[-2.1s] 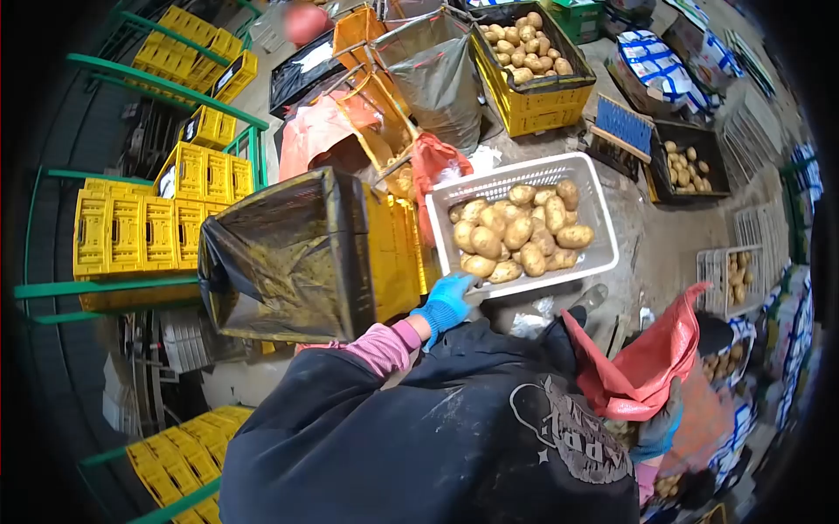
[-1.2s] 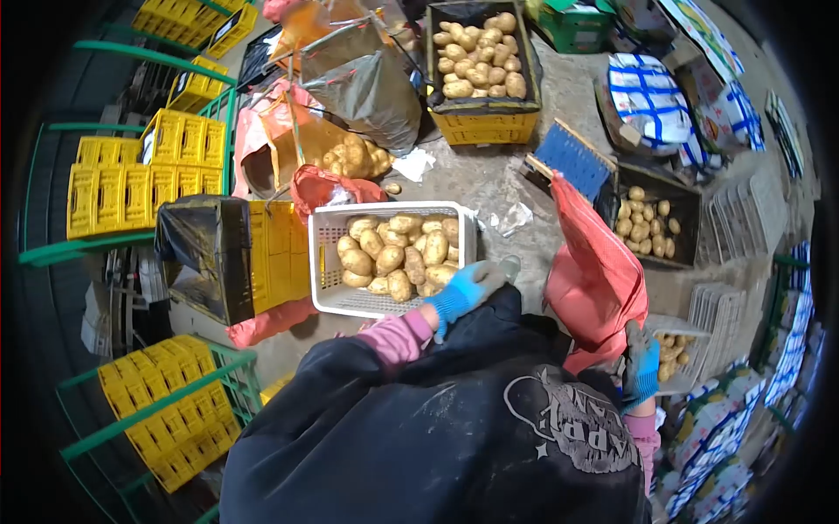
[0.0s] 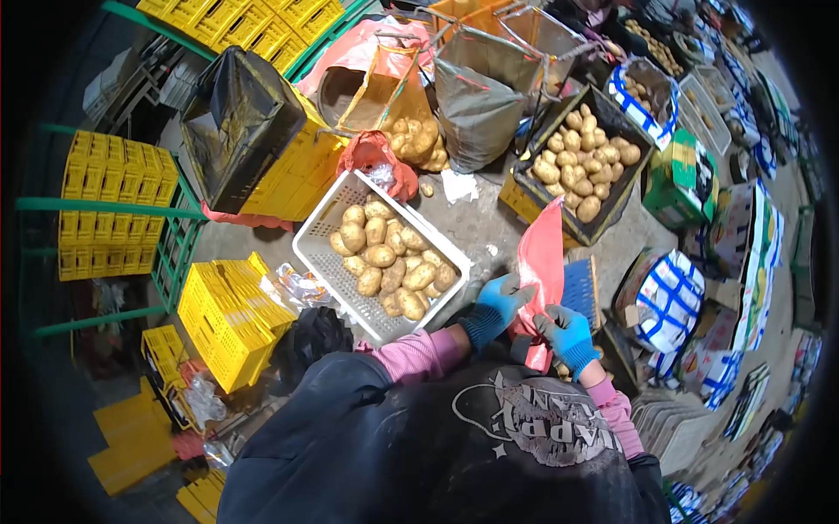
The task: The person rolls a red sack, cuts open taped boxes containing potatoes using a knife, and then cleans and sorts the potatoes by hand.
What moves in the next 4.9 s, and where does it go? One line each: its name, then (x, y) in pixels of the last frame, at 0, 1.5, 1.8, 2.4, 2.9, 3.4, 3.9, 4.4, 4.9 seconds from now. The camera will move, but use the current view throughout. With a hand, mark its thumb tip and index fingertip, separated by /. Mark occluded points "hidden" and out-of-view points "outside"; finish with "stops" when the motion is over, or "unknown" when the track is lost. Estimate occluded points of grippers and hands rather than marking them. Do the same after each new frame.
red woven sack: (540, 275) (504, 207) (501, 206) (504, 205) (492, 166) (489, 125) (482, 120) (485, 129) (506, 119)
small potato: (426, 189) (426, 189) (423, 185) (466, 149) hidden hidden hidden hidden hidden
left hand: (534, 293)/(528, 292) (446, 200)/(437, 202) (436, 190)/(427, 180) (473, 141)/(463, 139) (405, 99)/(390, 95) (493, 118)/(485, 131) (421, 150)/(396, 139) (462, 120)/(468, 109) (464, 120)/(473, 96)
right hand: (534, 324)/(540, 316) (542, 231)/(546, 230) (532, 227)/(535, 220) (529, 238)/(529, 235) (534, 180)/(541, 187) (517, 135)/(520, 147) (538, 112)/(534, 110) (521, 103)/(527, 91) (577, 105)/(573, 93)

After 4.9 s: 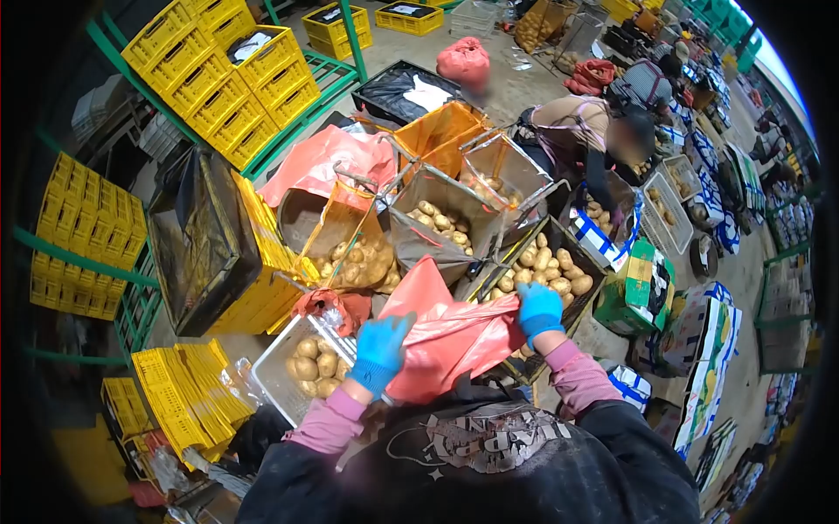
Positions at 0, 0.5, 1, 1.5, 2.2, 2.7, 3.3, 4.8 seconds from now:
red woven sack: (443, 334) (402, 344) (463, 359) (455, 356) (436, 356) (497, 354) (427, 349) (462, 387)
left hand: (401, 342)/(412, 319) (310, 376)/(307, 359) (385, 399)/(385, 392) (382, 343)/(393, 340) (348, 340)/(355, 330) (430, 374)/(426, 343) (350, 339)/(340, 321) (385, 341)/(395, 356)
right hand: (520, 305)/(519, 289) (483, 327)/(475, 313) (520, 350)/(516, 334) (517, 356)/(522, 333) (503, 384)/(496, 369) (558, 327)/(543, 324) (517, 368)/(502, 351) (508, 416)/(508, 400)

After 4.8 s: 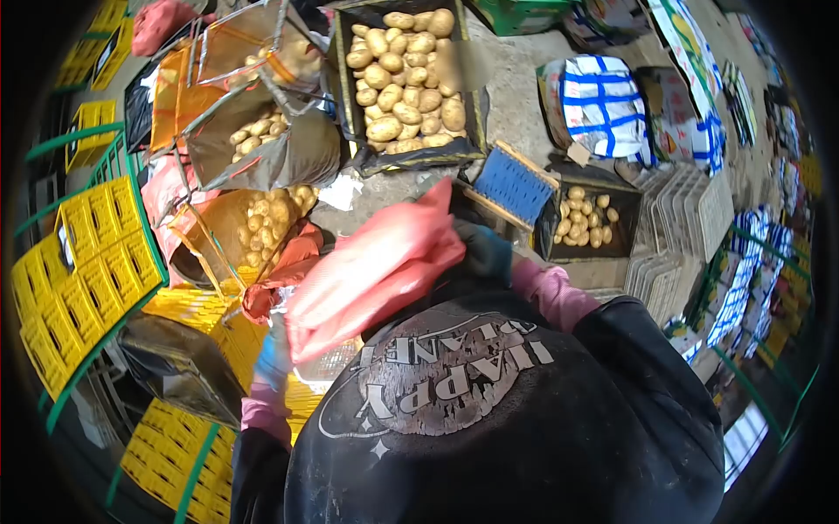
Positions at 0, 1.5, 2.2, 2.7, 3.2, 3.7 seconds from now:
red woven sack: (374, 269) (420, 220) (458, 155) (436, 159) (454, 188) (468, 196)
left hand: (277, 309)/(306, 299) (327, 234)/(330, 226) (413, 164)/(405, 154) (404, 161)/(397, 152) (480, 235)/(473, 231) (408, 197)/(405, 183)
right hand: (446, 255)/(431, 236) (520, 214)/(519, 176) (496, 98)/(485, 98) (494, 114)/(486, 114) (502, 159)/(495, 152) (528, 177)/(525, 162)

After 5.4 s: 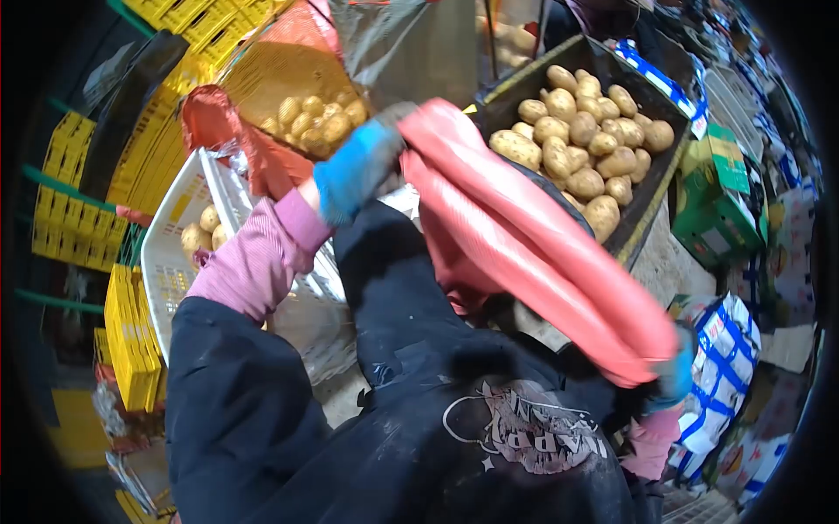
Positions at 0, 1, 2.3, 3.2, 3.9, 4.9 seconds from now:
red woven sack: (524, 236) (534, 287) (718, 305) (686, 373) (713, 319) (691, 331)
left hand: (434, 145)/(450, 141) (480, 182)/(474, 144) (711, 164)/(715, 154) (611, 363)/(616, 361) (664, 227)/(675, 203) (651, 309)/(657, 256)
right hand: (643, 354)/(657, 323) (604, 408)/(611, 394) (778, 384)/(797, 358) (704, 434)/(710, 419) (720, 431)/(751, 441) (726, 403)/(736, 379)

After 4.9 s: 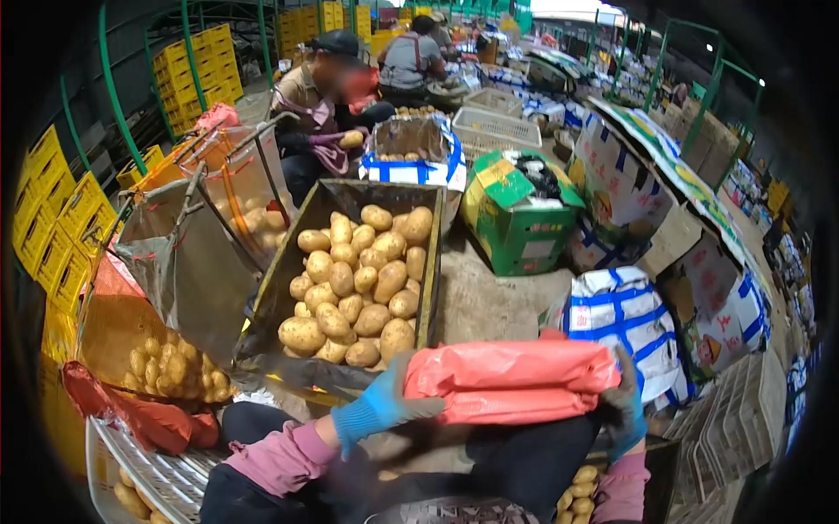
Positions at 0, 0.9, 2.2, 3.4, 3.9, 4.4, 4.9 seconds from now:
red woven sack: (511, 381) (501, 415) (209, 398) hidden hidden hidden hidden
left hand: (443, 407)/(429, 356) (426, 378)/(428, 348) (163, 386)/(160, 390) (220, 347)/(228, 333) (201, 263)/(212, 251) (271, 285)/(274, 274) (509, 327)/(519, 316)
right hand: (614, 385)/(614, 352) (571, 485)/(571, 465) (584, 362)/(571, 347) (605, 523)/(612, 519) outside/(548, 517) outside outside

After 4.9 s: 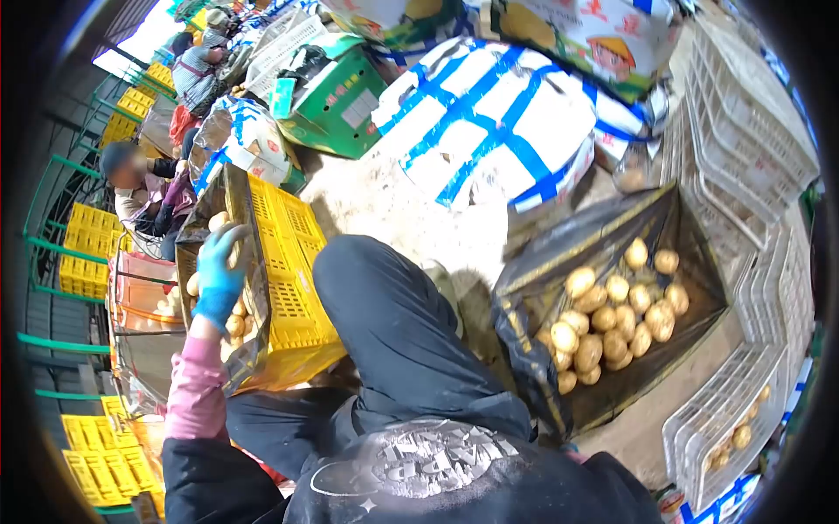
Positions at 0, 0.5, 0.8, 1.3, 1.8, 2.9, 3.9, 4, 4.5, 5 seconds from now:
white box with blue tape: (488, 124) (459, 104) (451, 99) (450, 105) (427, 110) (417, 160) (364, 170) (359, 175) (308, 232) (289, 228)
knife: hidden hidden (446, 111) (397, 79) (463, 78) hidden (488, 128) (477, 156) (333, 146) (312, 259)
left hand: (246, 247)/(245, 231) (431, 194)/(449, 154) (434, 183)/(443, 170) (455, 166)/(466, 154) (413, 185)/(416, 182) (420, 246)/(427, 237) (316, 209)/(321, 203) (322, 214)/(326, 210) (299, 271)/(309, 249) (289, 267)/(297, 252)
right hand: (583, 415)/(600, 405) (598, 402)/(641, 383) (410, 149)/(436, 120) (372, 118)/(379, 99) (421, 115)/(432, 101) (548, 193)/(555, 206) (470, 161)/(478, 141) (467, 173)/(468, 156) (338, 185)/(351, 179) (314, 299)/(335, 279)

